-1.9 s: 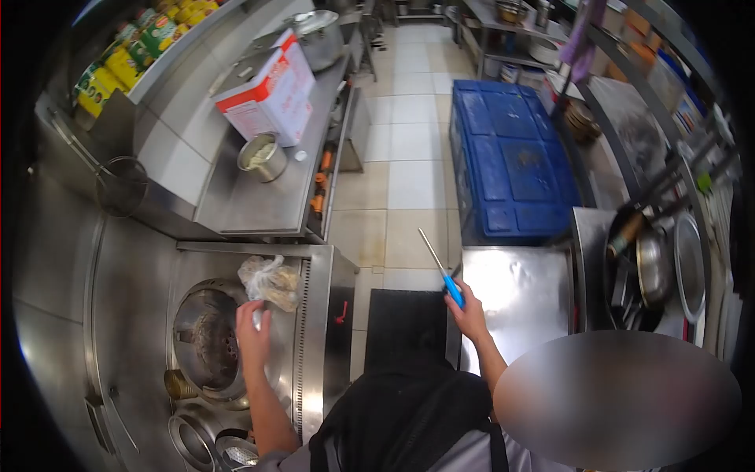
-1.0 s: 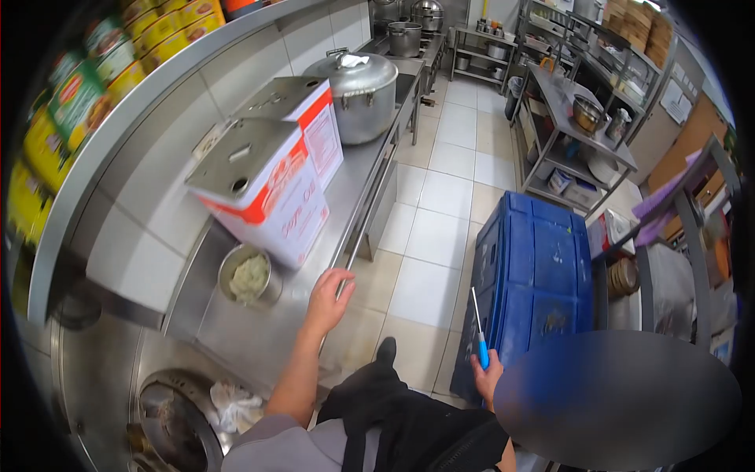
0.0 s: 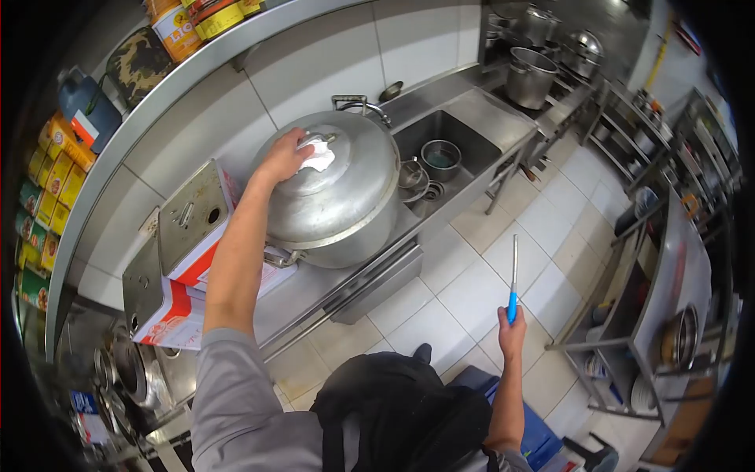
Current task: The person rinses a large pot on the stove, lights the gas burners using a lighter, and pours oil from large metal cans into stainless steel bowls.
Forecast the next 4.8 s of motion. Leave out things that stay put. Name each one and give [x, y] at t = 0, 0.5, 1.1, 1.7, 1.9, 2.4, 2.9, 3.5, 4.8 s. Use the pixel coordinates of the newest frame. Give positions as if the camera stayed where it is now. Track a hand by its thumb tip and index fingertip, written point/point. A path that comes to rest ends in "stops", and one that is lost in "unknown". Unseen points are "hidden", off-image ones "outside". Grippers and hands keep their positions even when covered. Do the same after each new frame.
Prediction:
blue long-nozzle gas lighter: [513, 295] [489, 285] [443, 272] [357, 316] [345, 343] [352, 346] [478, 203] [351, 91] [346, 159]
large aluminum stock pot: [340, 224] [340, 224] [340, 224] [340, 224] [340, 224] [340, 224] [340, 224] [325, 194] [328, 306]
domed aluminum pot lid: [327, 175] [340, 195] [202, 420] outside outside outside outside stops
left hand: [311, 148]/[304, 137] [303, 163]/[295, 145] [180, 451]/[160, 437] outside outside outside [303, 448]/[302, 447] [293, 250]/[293, 255] [272, 414]/[290, 419]
right hand: [503, 307]/[507, 315] [483, 300]/[489, 304] [439, 285]/[446, 286] [371, 326]/[373, 319] [357, 352]/[358, 344] [363, 352]/[365, 341] [468, 223]/[474, 227] [352, 107]/[361, 106] [329, 186]/[337, 187]

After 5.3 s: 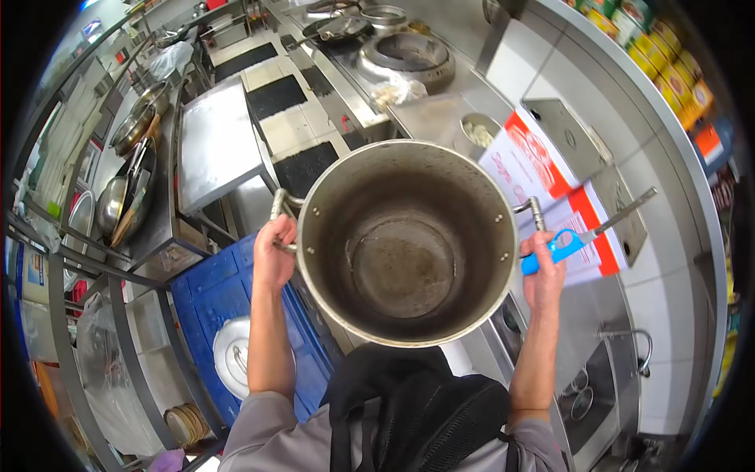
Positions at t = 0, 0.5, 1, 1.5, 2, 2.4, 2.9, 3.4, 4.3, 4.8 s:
blue long-nozzle gas lighter: [573, 242] [407, 69] [406, 11] [429, 0] outside outside stops
large aluminum stock pot: [407, 243] [309, 141] [334, 58] [381, 30] [421, 21] [427, 21] [433, 32] [428, 29] [435, 31] [430, 23]
left hand: [280, 217]/[276, 238] [215, 133]/[214, 149] [266, 32]/[263, 39] outside outside outside outside outside outside outside
right hand: [539, 237]/[539, 239] [385, 73]/[390, 81] [390, 13]/[392, 17] [419, 0]/[420, 4] outside outside stops

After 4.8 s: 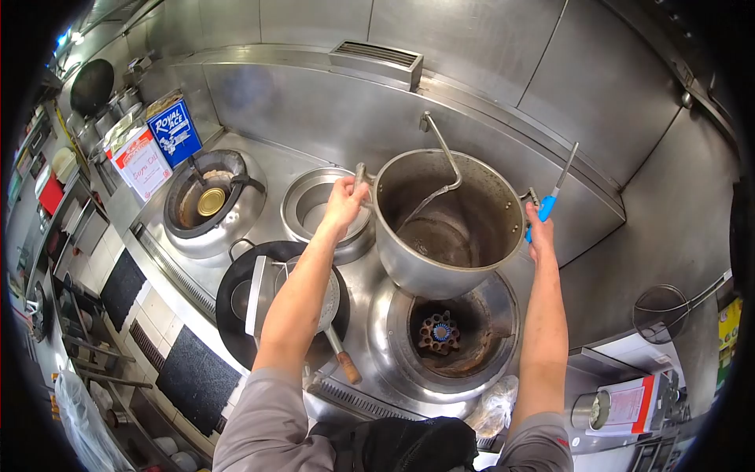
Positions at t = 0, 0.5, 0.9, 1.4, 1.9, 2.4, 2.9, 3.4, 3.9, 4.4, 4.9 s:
blue long-nozzle gas lighter: [549, 203] [541, 198] [562, 223] [565, 314] [526, 378] [442, 426] outside outside hidden hidden hidden
left hand: [367, 185]/[356, 181] [357, 208]/[344, 203] [363, 194]/[344, 187] [360, 223]/[343, 215] [354, 225]/[330, 217] [358, 457]/[352, 446] outside outside [265, 405]/[257, 386] [277, 346]/[274, 336] [239, 394]/[242, 395]
right hand: [529, 203]/[528, 208] [521, 199]/[519, 201] [540, 224]/[539, 226] [547, 313]/[545, 306] [509, 382]/[507, 378] [425, 436]/[425, 434] outside [285, 455]/[283, 443] [408, 347]/[409, 339] [444, 365]/[444, 361] [365, 427]/[372, 423]

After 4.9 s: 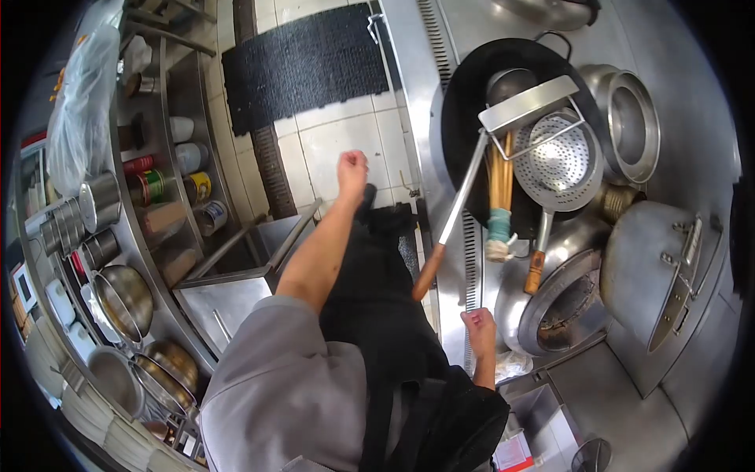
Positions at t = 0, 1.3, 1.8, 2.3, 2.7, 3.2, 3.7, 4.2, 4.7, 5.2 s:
left hand: [361, 151]/[361, 154] [425, 166]/[427, 168] [424, 171]/[424, 174] [339, 122]/[328, 118] [697, 275]/[689, 244] [685, 269]/[684, 263] [674, 248]/[674, 239] [679, 253]/[677, 243] [685, 264]/[684, 258] [686, 267]/[686, 259]
right hand: [463, 315]/[470, 317] [459, 310]/[470, 318] [459, 310]/[471, 318] [523, 344]/[525, 341] [648, 351]/[654, 351] [636, 316]/[630, 312] [634, 208]/[645, 205] [632, 225]/[638, 215] [636, 208]/[638, 201] [637, 317]/[624, 317]

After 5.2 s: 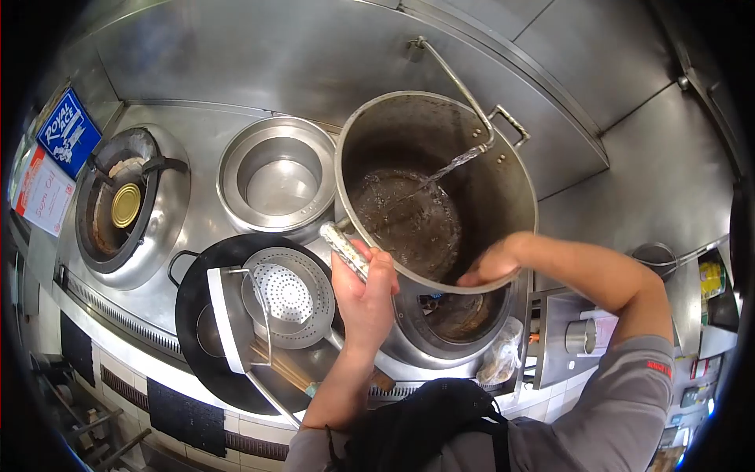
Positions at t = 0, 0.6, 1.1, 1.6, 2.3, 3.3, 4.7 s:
large aluminum stock pot: [435, 192] [418, 192] [456, 203] [482, 217] [489, 224] [428, 173] [427, 190]
left hand: [382, 254]/[370, 253] [350, 272]/[340, 271] [334, 228]/[338, 227] [388, 219]/[389, 215] [388, 228]/[389, 233] [378, 193]/[325, 173] [371, 448]/[357, 435]
right hand: [461, 286]/[466, 279] [521, 129]/[515, 131] [594, 130]/[586, 144] [538, 80]/[564, 99] [522, 74]/[552, 94] [517, 126]/[514, 132] [477, 401]/[474, 392]

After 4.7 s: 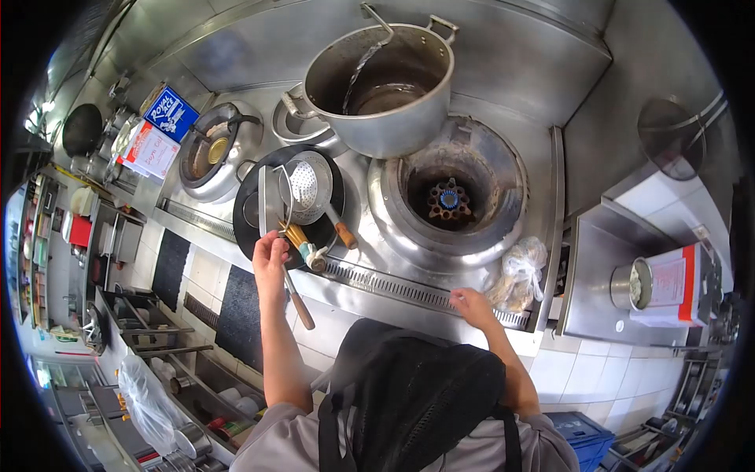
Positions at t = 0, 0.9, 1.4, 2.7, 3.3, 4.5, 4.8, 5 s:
black wok holding utensils: [289, 206] [289, 206] [289, 206] [289, 206] [290, 211] [351, 376] [363, 379] [369, 378]
left hand: [278, 240]/[278, 233] [261, 328]/[256, 321] [250, 364]/[244, 358] [223, 289]/[221, 283] [244, 169]/[246, 169] [271, 332]/[273, 330] [283, 356]/[285, 352] [287, 363]/[289, 359]
right hand: [452, 301]/[454, 293] [504, 288]/[513, 265] [498, 297]/[508, 278] [322, 253]/[328, 255] [330, 248]/[336, 246] [427, 437]/[432, 430] [440, 423]/[443, 414] [447, 410]/[451, 404]

